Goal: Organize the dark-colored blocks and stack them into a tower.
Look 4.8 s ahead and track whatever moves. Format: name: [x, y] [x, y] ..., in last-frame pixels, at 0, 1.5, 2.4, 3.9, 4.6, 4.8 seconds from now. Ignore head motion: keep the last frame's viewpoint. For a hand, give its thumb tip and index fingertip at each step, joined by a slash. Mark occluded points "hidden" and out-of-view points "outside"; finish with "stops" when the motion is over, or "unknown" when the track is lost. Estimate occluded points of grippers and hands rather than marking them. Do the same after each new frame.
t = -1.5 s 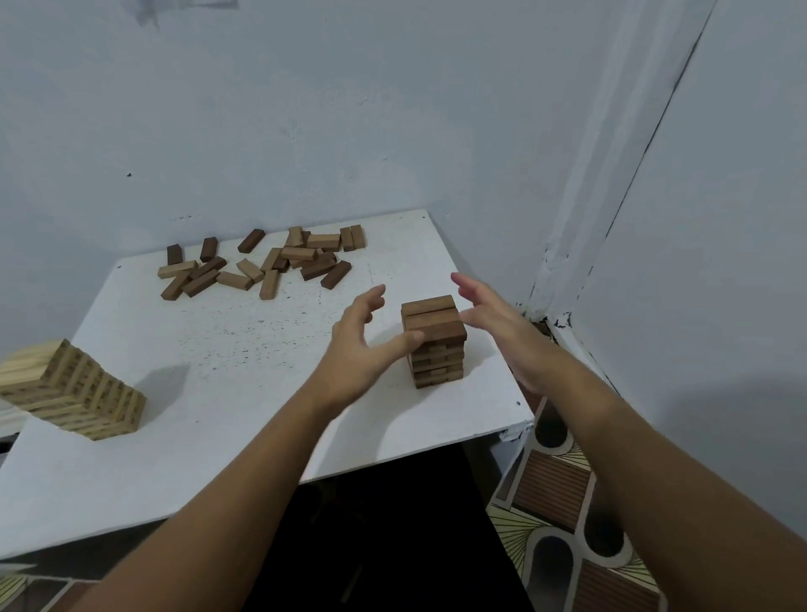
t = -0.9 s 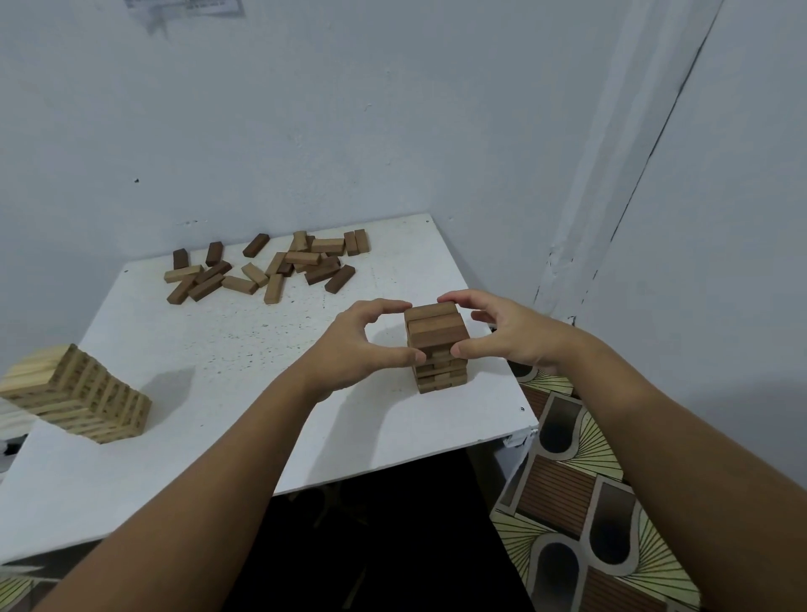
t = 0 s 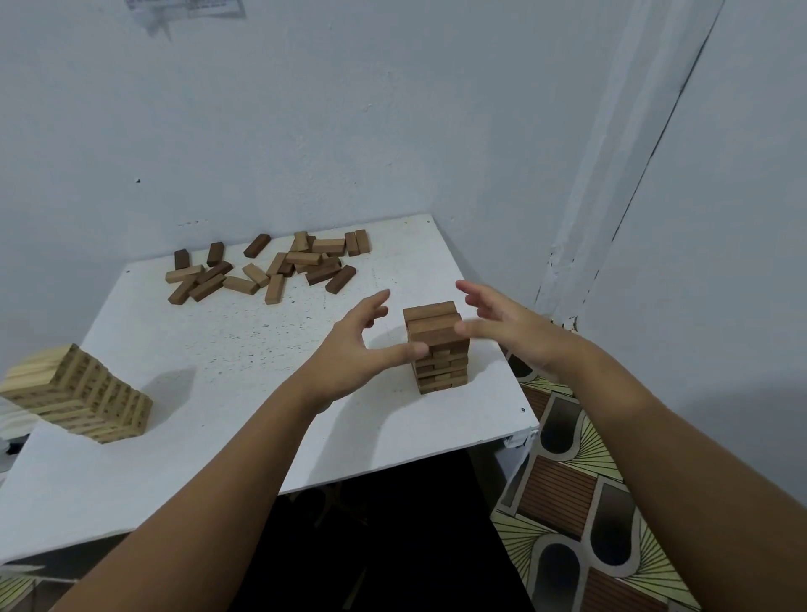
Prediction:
row of three brown wooden blocks: [327, 274] [327, 274] [327, 274] [299, 317] [297, 398] [300, 398]
left hand: [423, 341]/[390, 290] [430, 353]/[409, 297] [304, 307]/[294, 294] [265, 341]/[282, 331] [295, 433]/[272, 389] [294, 429]/[271, 380]
right hand: [453, 325]/[449, 282] [448, 349]/[443, 288] [413, 252]/[406, 221] [309, 344]/[296, 326] [318, 413]/[307, 367] [326, 415]/[312, 369]

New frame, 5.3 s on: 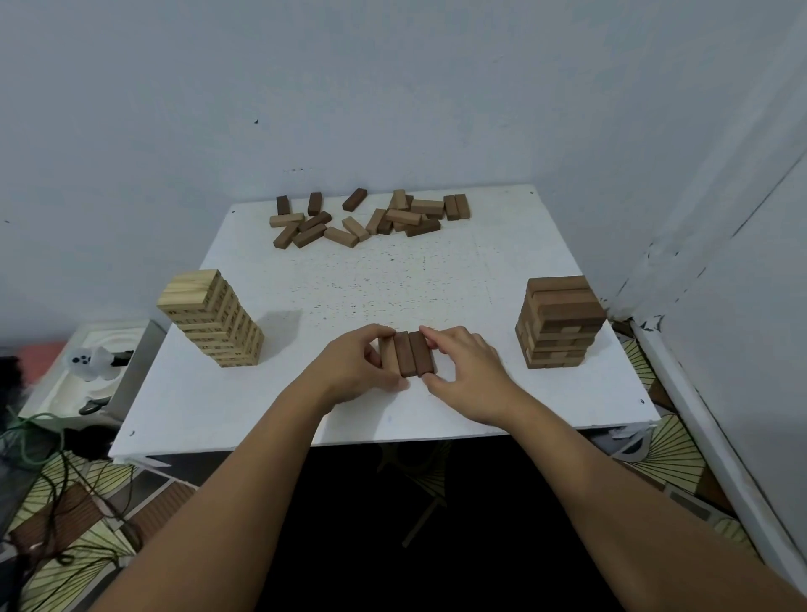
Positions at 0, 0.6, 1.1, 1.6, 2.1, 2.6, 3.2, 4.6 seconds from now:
row of three brown wooden blocks: [406, 353] [406, 369] [407, 369] [395, 309] [539, 273] [570, 289] stops
left hand: [407, 382]/[397, 333] [404, 399]/[402, 347] [409, 399]/[405, 348] [391, 346]/[390, 280] [537, 307]/[534, 247] [574, 312]/[560, 261] [558, 316]/[543, 267] [538, 222]/[506, 232]
right hand: [425, 372]/[423, 324] [418, 393]/[417, 340] [410, 394]/[409, 341] [399, 341]/[398, 276] [550, 304]/[543, 242] [584, 314]/[572, 258] [593, 324]/[574, 263] [629, 245]/[601, 237]

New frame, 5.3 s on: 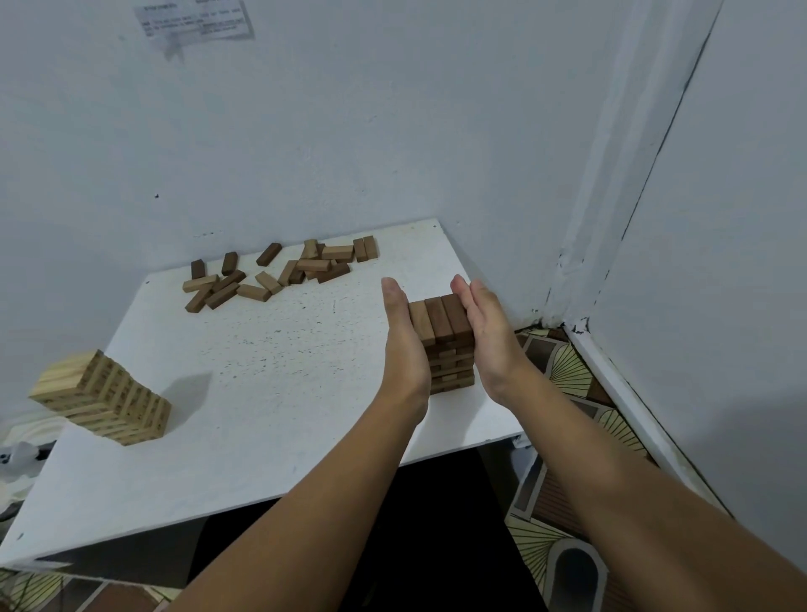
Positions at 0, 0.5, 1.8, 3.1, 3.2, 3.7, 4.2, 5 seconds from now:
row of three brown wooden blocks: [364, 249] [364, 249] [359, 250] [298, 394] [297, 395] [301, 401] stops
left hand: [401, 284]/[441, 287] [352, 270]/[365, 275] [323, 284]/[329, 283] [312, 421]/[283, 399] [321, 421]/[288, 398] [295, 430]/[297, 393] [282, 431]/[270, 390] [280, 432]/[265, 408]
right hand: [473, 284]/[456, 279] [477, 241]/[461, 234] [375, 268]/[358, 253] [324, 388]/[313, 367] [329, 390]/[322, 366] [344, 389]/[332, 369] [330, 399]/[321, 393] [318, 416]/[318, 393]

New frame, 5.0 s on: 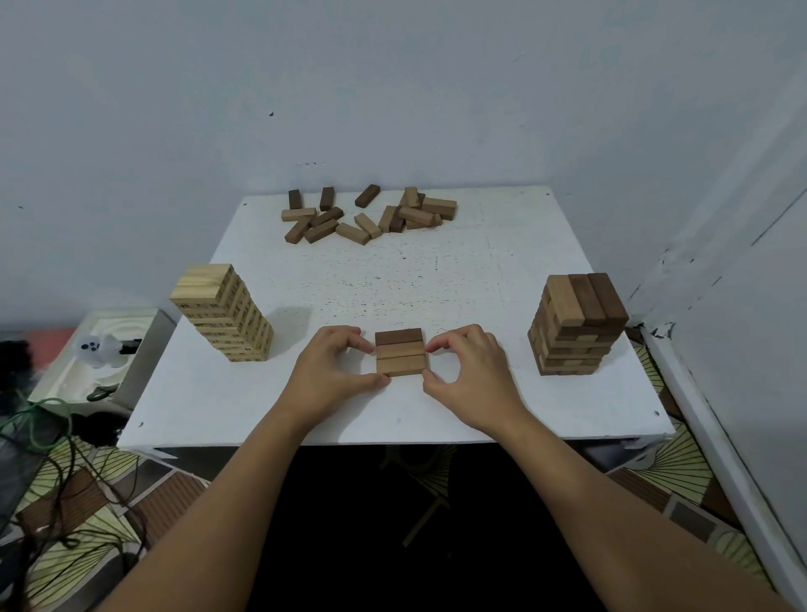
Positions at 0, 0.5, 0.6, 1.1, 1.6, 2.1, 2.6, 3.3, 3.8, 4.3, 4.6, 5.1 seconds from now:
row of three brown wooden blocks: [401, 352] [400, 352] [400, 352] [400, 350] [399, 349] [426, 277] [570, 278] [589, 289] stops
left hand: [386, 380]/[373, 354] [386, 381]/[372, 352] [386, 380]/[371, 348] [390, 380]/[377, 321] [393, 379]/[387, 328] [422, 315]/[410, 253] [571, 305]/[552, 255] [597, 319]/[573, 267] [579, 318]/[565, 257] [580, 319]/[561, 267] [586, 316]/[562, 267] [563, 222]/[537, 224]
right hand: [425, 372]/[426, 349] [424, 371]/[427, 348] [424, 371]/[427, 348] [426, 368]/[422, 311] [422, 372]/[411, 321] [454, 305]/[443, 241] [608, 302]/[585, 247] [634, 316]/[600, 263] [625, 315]/[604, 260] [623, 314]/[607, 261] [618, 313]/[605, 259] [657, 256]/[627, 239]

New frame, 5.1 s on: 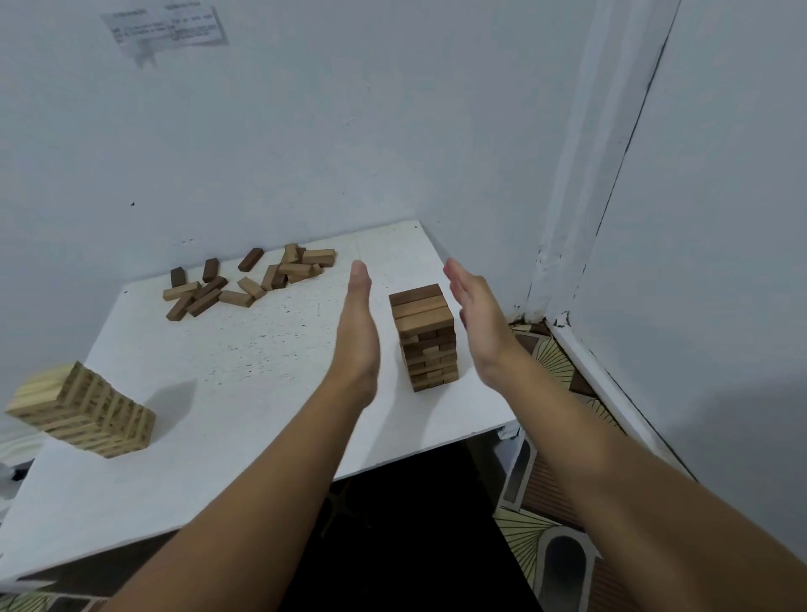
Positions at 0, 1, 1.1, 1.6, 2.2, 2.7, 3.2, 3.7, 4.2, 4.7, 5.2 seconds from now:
row of three brown wooden blocks: [298, 270] [298, 270] [298, 270] [298, 270] [300, 270] [306, 279] [285, 312] [265, 356] [261, 387] [271, 408] [274, 407]
left hand: [362, 263]/[364, 264] [347, 270]/[357, 264] [309, 262]/[330, 260] [235, 290]/[246, 281] [292, 292]/[293, 264] [297, 286]/[298, 278] [270, 329]/[287, 326] [248, 388]/[274, 376] [257, 406]/[270, 387] [273, 436]/[274, 381] [260, 438]/[252, 389]
right hand: [458, 272]/[445, 261] [464, 259]/[443, 244] [457, 241]/[438, 227] [275, 259]/[264, 240] [325, 276]/[321, 257] [326, 277]/[316, 272] [304, 313]/[296, 313] [280, 371]/[265, 363] [269, 392]/[263, 383] [282, 434]/[274, 394] [286, 424]/[290, 375]

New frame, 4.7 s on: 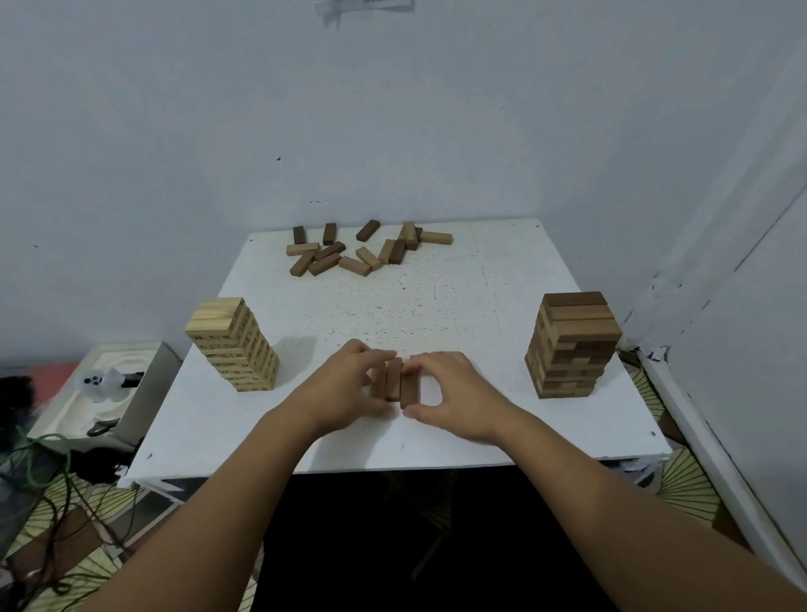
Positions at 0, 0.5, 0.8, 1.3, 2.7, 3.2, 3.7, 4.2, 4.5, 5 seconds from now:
row of three brown wooden blocks: [395, 380] [393, 379] [396, 378] [395, 382] [518, 288] [588, 306] stops
left hand: [395, 408]/[399, 355] [379, 406]/[372, 357] [391, 403]/[389, 352] [392, 407]/[393, 358] [519, 325]/[514, 261] [589, 331]/[575, 280] [580, 346]/[557, 272] [583, 334]/[565, 292] [588, 331]/[550, 274] [556, 251]/[544, 260]
right hand: [406, 408]/[401, 368] [408, 399]/[411, 351] [406, 402]/[408, 352] [403, 404]/[404, 353] [536, 319]/[519, 256] [606, 330]/[588, 274] [606, 335]/[598, 263] [605, 335]/[599, 284] [610, 325]/[601, 268] [631, 277]/[598, 271]

